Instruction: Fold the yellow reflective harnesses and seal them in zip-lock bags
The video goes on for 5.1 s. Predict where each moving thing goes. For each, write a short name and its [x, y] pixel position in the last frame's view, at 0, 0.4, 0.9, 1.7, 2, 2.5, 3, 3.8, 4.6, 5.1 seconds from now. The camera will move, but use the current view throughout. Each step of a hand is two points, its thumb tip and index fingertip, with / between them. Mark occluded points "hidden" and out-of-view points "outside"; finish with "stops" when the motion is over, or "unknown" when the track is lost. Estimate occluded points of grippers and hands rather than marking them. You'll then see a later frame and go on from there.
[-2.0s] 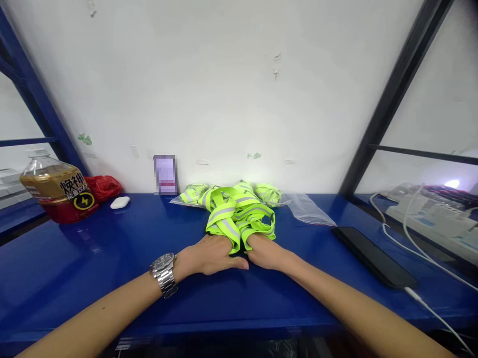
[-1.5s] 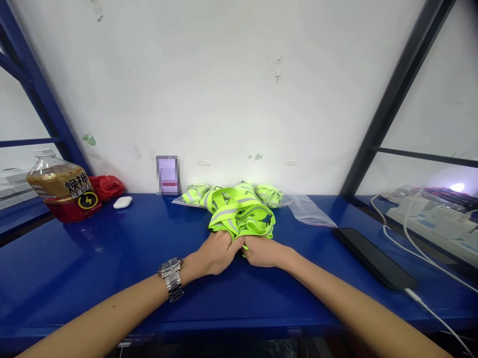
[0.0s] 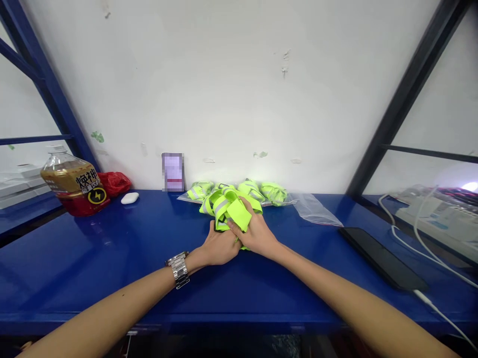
yellow reflective harness: [230, 210] [228, 214] [227, 216] [232, 213] [232, 215] [234, 220] [233, 220] [232, 216] [237, 221] [237, 223]
left hand: [241, 238]/[245, 233] [241, 238]/[243, 229] [240, 237]/[245, 231] [236, 238]/[235, 229] [236, 238]/[239, 221] [229, 248]/[228, 225] [232, 254]/[242, 224] [233, 236]/[236, 232] [241, 226]/[239, 230] [240, 225]/[234, 227]
right hand: [231, 224]/[237, 196] [243, 234]/[238, 209] [236, 251]/[231, 223] [241, 228]/[239, 213] [242, 237]/[235, 221] [245, 243]/[235, 226] [236, 249]/[232, 226] [245, 238]/[239, 227] [244, 232]/[245, 224] [245, 229]/[242, 224]

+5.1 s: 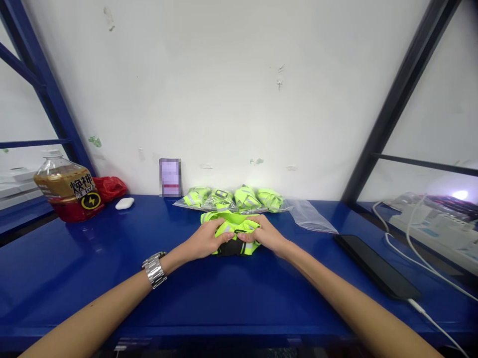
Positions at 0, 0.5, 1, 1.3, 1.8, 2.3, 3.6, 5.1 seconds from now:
left hand: [235, 232]/[229, 234] [235, 235]/[220, 239] [234, 234]/[224, 236] [230, 231]/[224, 225] [235, 256]/[228, 240] [230, 243]/[226, 240] [233, 247]/[237, 242] [241, 243]/[241, 227]

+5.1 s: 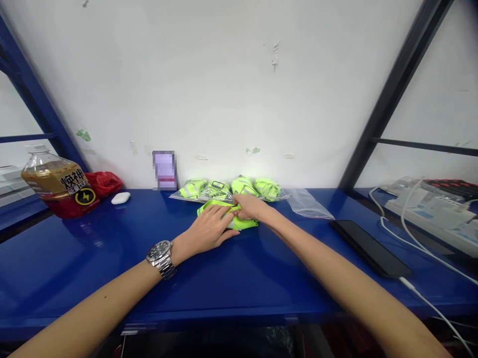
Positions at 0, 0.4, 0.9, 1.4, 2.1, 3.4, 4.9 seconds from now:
yellow reflective harness: [229, 215] [224, 217] [227, 221] [230, 223] [223, 220] [227, 211] [224, 205]
left hand: [237, 232]/[237, 216] [234, 230]/[230, 220] [232, 226]/[228, 223] [236, 240]/[235, 213] [234, 219]/[229, 218] [223, 217]/[216, 204] [230, 197]/[229, 198]

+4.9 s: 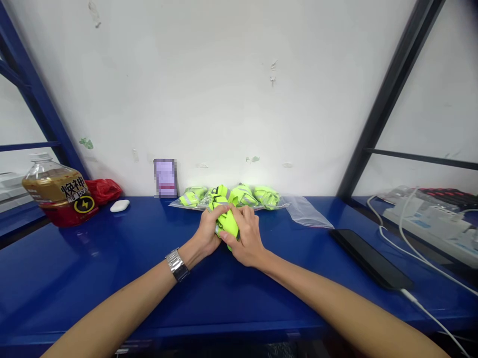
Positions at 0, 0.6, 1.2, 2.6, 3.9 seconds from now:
yellow reflective harness: [225, 214] [220, 212] [220, 218] [230, 219] [234, 222]
left hand: [231, 206]/[230, 207] [224, 205]/[221, 197] [227, 213]/[226, 204] [242, 235]/[240, 207] [244, 246]/[246, 218]
right hand: [221, 231]/[227, 206] [219, 247]/[231, 196] [225, 238]/[225, 206] [226, 245]/[236, 196] [234, 250]/[230, 204]

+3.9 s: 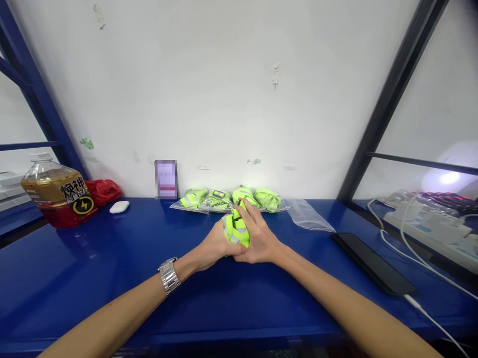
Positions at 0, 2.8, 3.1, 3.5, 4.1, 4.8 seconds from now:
yellow reflective harness: [237, 226] [284, 197] [316, 183] [280, 200] [264, 211] [271, 208]
empty clear zip-lock bag: [310, 216] hidden [251, 206] [199, 229] [205, 226] [207, 262]
right hand: [236, 254]/[233, 207] [278, 194]/[280, 176] [308, 182]/[309, 166] [273, 200]/[274, 186] [258, 204]/[260, 197] [266, 198]/[271, 192]

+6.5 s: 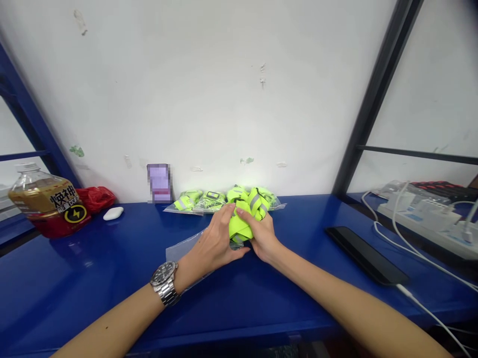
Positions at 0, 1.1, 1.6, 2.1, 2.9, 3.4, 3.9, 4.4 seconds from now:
yellow reflective harness: [249, 213] [252, 204] [249, 207] [244, 209] [240, 212] [237, 213] [236, 218] [239, 221]
empty clear zip-lock bag: [199, 257] [205, 252] [206, 238] [203, 240] [196, 242] [194, 245] [187, 238] [207, 230]
left hand: [246, 246]/[235, 207] [240, 225]/[236, 235] [241, 240]/[223, 195] [239, 234]/[215, 190] [233, 238]/[223, 193] [230, 240]/[214, 188] [230, 239]/[213, 189] [232, 240]/[221, 194]
right hand: [239, 212]/[242, 202] [239, 210]/[254, 189] [234, 213]/[243, 197] [230, 216]/[235, 199] [229, 232]/[231, 207] [228, 233]/[226, 213] [228, 238]/[231, 212] [237, 229]/[243, 216]

